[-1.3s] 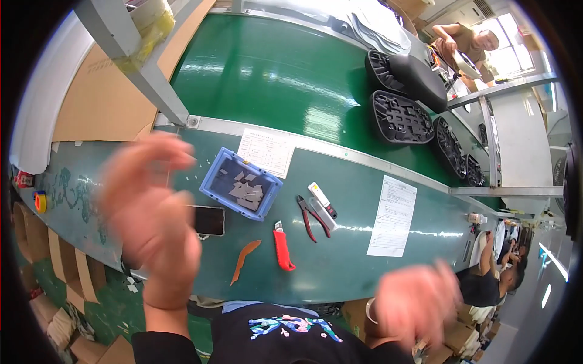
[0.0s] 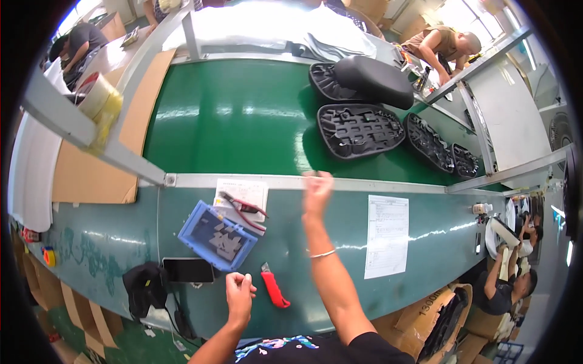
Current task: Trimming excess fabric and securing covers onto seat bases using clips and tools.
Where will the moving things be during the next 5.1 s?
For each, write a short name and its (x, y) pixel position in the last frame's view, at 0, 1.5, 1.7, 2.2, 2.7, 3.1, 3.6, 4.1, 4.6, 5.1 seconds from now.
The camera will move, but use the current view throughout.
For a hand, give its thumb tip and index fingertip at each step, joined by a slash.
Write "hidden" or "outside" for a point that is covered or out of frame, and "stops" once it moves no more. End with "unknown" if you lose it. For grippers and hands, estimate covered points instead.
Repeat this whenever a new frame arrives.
red utility knife: (273, 287) (273, 287) (273, 287) (273, 287) (320, 310) (389, 278) (352, 324) (349, 301) (341, 306) (350, 331)
black covered seat base: (332, 82) (342, 122) (367, 178) (356, 247) (356, 247) (360, 255) (310, 318) (315, 321) (314, 321) (312, 318)
black covered seat base: (374, 81) (378, 148) (397, 210) (406, 235) stops
black covered seat base: (361, 130) (410, 203) (401, 267) (420, 283) stops
left hand: (246, 273)/(244, 276) (306, 145)/(294, 111) (327, 234)/(308, 195) (324, 307)/(322, 307) (276, 310)/(272, 307) (337, 240)/(324, 232) (323, 315)/(311, 313) (323, 292)/(316, 296) (317, 294)/(312, 296) (313, 276)/(315, 283)
right hand: (305, 173)/(319, 172) (419, 232)/(413, 227) (412, 292)/(413, 282) (393, 299)/(389, 295) (317, 314)/(326, 298) (381, 281)/(391, 273) (346, 327)/(345, 319) (349, 308)/(353, 292) (344, 319)/(344, 304) (350, 342)/(353, 326)

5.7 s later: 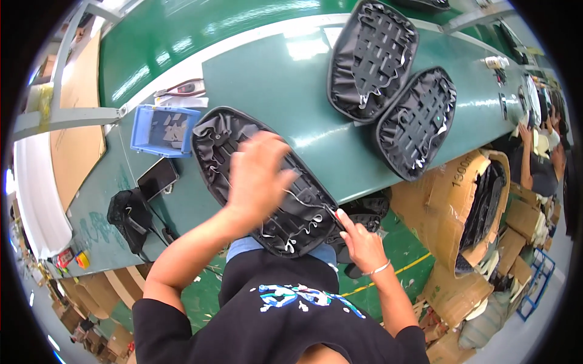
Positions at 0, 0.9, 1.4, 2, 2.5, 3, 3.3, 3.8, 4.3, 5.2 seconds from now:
red utility knife: (336, 217) (362, 174) (358, 183) (328, 236) (410, 111) (314, 112) (300, 115) (318, 190) (321, 250) (361, 198)
black covered seat base: (264, 182) (274, 154) (273, 146) (273, 144) (311, 162) (270, 172) (271, 166) (246, 114) (257, 176) (293, 167)
black and white fabric trim strip: (305, 198) (282, 129) (282, 117) (297, 115) (313, 111) (224, 158) (230, 168) (210, 77) (146, 237) (283, 211)
left hand: (295, 171)/(286, 153) (349, 169)/(346, 163) (340, 160)/(343, 158) (340, 132)/(331, 127) (271, 132)/(256, 129) (286, 126)/(277, 120) (287, 125)/(273, 132) (195, 44)/(186, 82) unknown
right hand: (344, 232)/(341, 207) (362, 189)/(365, 164) (356, 201)/(365, 177) (319, 239)/(341, 227) (361, 125)/(411, 108) (317, 125)/(319, 101) (326, 136)/(307, 111) (320, 208)/(323, 180) (320, 267)/(326, 248) (362, 215)/(365, 193)

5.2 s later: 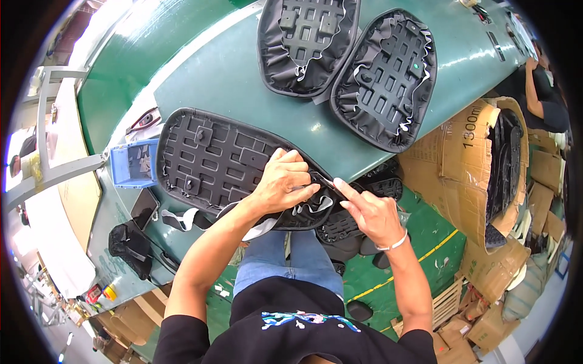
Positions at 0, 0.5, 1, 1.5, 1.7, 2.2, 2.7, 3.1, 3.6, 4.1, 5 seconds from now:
red utility knife: (332, 187) (341, 197) (323, 200) (313, 157) (298, 186) (287, 192) (323, 152) outside outside (270, 66) (246, 133)
black covered seat base: (241, 169) (246, 162) (228, 169) (200, 161) (164, 132) (212, 185) (233, 185) (159, 78) (103, 95) stops
black covered seat base: outside outside outside outside outside outside outside outside outside (207, 71) (230, 180)
black and white fabric trim strip: (239, 219) (254, 219) (259, 188) (251, 126) (241, 97) (256, 170) (257, 245) hidden hidden hidden hidden
left hand: (314, 190)/(295, 188) (313, 180)/(309, 171) (291, 111)/(275, 123) (256, 63)/(243, 99) (257, 30)/(241, 69) (277, 146)/(268, 144) (216, 179)/(207, 132) (120, 99)/(136, 90) (121, 98)/(135, 91) (143, 109)/(162, 100) (238, 138)/(235, 151)
right hand: (345, 205)/(339, 179) (346, 219)/(349, 191) (323, 224)/(333, 194) (316, 181)/(319, 145) (294, 208)/(307, 173) (279, 209)/(298, 178) (295, 172)/(320, 154) (222, 5)/(234, 5) outside (251, 72)/(262, 64) (268, 149)/(244, 125)

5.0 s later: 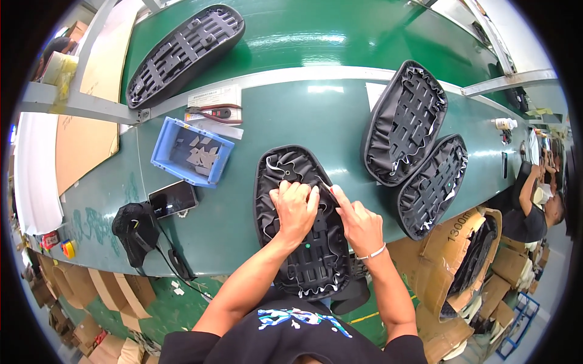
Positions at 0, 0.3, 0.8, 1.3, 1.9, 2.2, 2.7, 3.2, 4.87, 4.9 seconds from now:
red utility knife: (331, 191) (342, 227) (347, 245) (348, 269) (349, 265) (343, 288) (357, 260) (333, 292) (348, 215) (349, 214)
black covered seat base: (302, 223) (300, 222) (304, 225) (306, 233) (293, 229) (330, 245) (300, 220) (309, 214) stops
black and white fabric trim strip: hidden (318, 205) (325, 226) (332, 243) (310, 216) (357, 261) (331, 209) (352, 236) (293, 180) (312, 180)
left hand: (318, 189)/(309, 198) (310, 184)/(302, 191) (319, 192)/(326, 204) (316, 227)/(323, 202) (330, 267)/(326, 262) (343, 240)/(327, 248) (351, 245)/(344, 240) (359, 213)/(344, 212) (310, 171)/(293, 177) (311, 168)/(294, 173)
right hand: (341, 211)/(336, 186) (350, 246)/(345, 222) (352, 262)/(352, 240) (355, 285)/(353, 266) (358, 281)/(355, 262) (338, 303)/(350, 284) (350, 278)/(365, 257) (327, 296)/(341, 287) (352, 229)/(352, 203) (353, 230)/(354, 206)

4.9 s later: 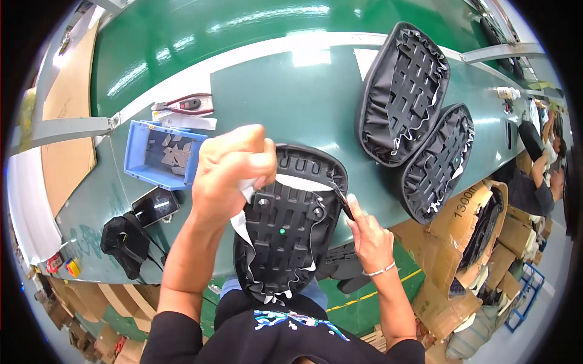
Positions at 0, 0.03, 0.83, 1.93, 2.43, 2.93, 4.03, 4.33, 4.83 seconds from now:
red utility knife: (345, 205) (346, 204) (304, 271) (374, 224) (364, 253) (357, 251) (374, 211) (366, 186) (361, 207)
black covered seat base: (287, 223) (289, 223) (297, 259) (291, 231) (299, 239) (296, 240) (305, 233) (322, 237) (315, 225)
black and white fabric trim strip: (264, 185) (290, 181) (387, 234) (316, 282) (333, 265) (328, 270) (309, 216) (343, 205) (339, 198)
left hand: (288, 167)/(269, 176) (290, 163)/(270, 171) (471, 185)/(436, 181) (346, 232)/(335, 236) (341, 245)/(326, 249) (337, 250)/(322, 254) (305, 149)/(306, 158) (322, 140)/(319, 174) (358, 176)/(343, 169)
right hand: (351, 219)/(349, 192) (352, 221)/(351, 195) (302, 287)/(313, 265) (378, 233)/(386, 211) (367, 269)/(370, 251) (361, 267)/(361, 251) (381, 227)/(380, 203) (375, 205)/(371, 177) (354, 228)/(373, 201)

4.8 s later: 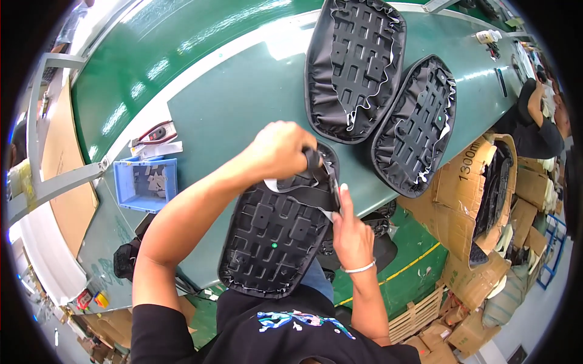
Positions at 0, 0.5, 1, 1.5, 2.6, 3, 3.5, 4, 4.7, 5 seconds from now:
red utility knife: (336, 193) (424, 219) (343, 108) (285, 254) (321, 212) (313, 219) (322, 233) (323, 238) (339, 273) (338, 283)
black covered seat base: (355, 68) (355, 68) (355, 68) (355, 68) (275, 240) (269, 243) (272, 241) (273, 246) (271, 242) (302, 277)
black covered seat base: (279, 221) (282, 201) (214, 115) (189, 25) (189, 25) (189, 25) hidden hidden hidden hidden
black and white fabric trim strip: (296, 190) (358, 267) hidden hidden hidden hidden hidden hidden hidden hidden
black and white fabric trim strip: hidden hidden hidden hidden hidden hidden (307, 229) (310, 241) (286, 231) (330, 284)
left hand: (317, 163)/(302, 159) (318, 272)/(337, 260) (160, 93)/(171, 100) (278, 101)/(268, 96) (284, 199)/(278, 200) (279, 206)/(275, 208) (292, 233)/(287, 231) (299, 228)/(291, 228) (327, 288)/(314, 279) (331, 274)/(315, 280)
right hand: (334, 216)/(348, 184) (407, 216)/(417, 211) (334, 114)/(352, 108) (283, 270)/(285, 258) (334, 221)/(332, 201) (332, 238)/(316, 219) (330, 250)/(324, 229) (332, 255)/(328, 236) (345, 285)/(345, 271) (339, 296)/(343, 280)

